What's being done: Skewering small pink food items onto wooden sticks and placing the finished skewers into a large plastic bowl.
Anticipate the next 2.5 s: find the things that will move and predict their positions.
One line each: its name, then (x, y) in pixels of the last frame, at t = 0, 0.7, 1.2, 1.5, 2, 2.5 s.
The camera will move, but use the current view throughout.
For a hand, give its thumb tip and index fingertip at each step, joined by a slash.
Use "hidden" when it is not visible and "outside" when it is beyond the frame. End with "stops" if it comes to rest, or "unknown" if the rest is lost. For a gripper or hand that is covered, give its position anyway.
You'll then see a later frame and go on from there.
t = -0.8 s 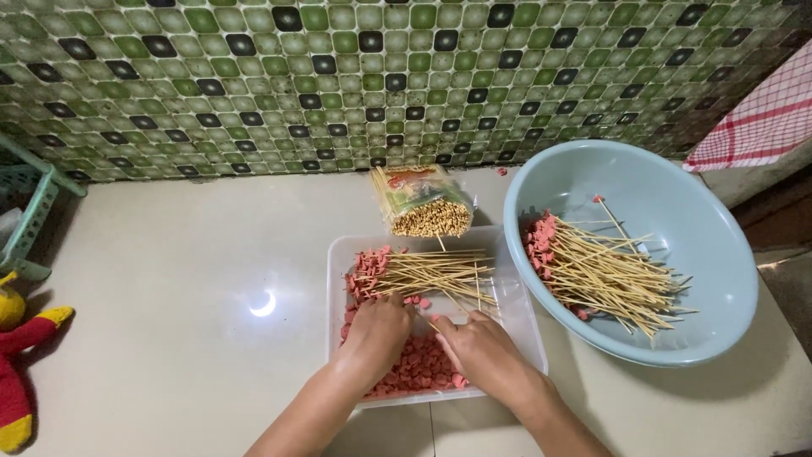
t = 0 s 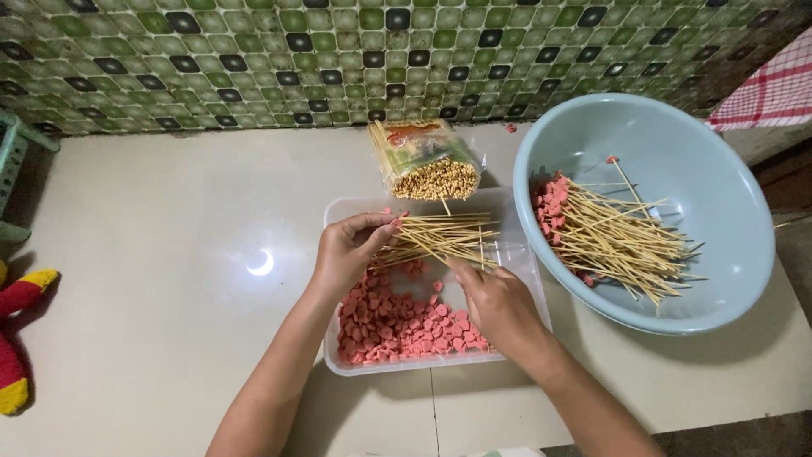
wooden skewer with pink piece: (482, 264) (482, 264) (482, 264) (482, 264) (481, 278) (483, 311)
left hand: (390, 230)/(393, 220) (403, 251)/(405, 232) (387, 228)/(386, 228) (393, 231)/(394, 234) (409, 280)/(406, 278) (411, 270)/(415, 264)
right hand: (461, 280)/(448, 265) (462, 269)/(447, 260) (469, 253)/(452, 238) (468, 271)/(462, 275) (487, 294)/(494, 302) (523, 313)/(505, 319)

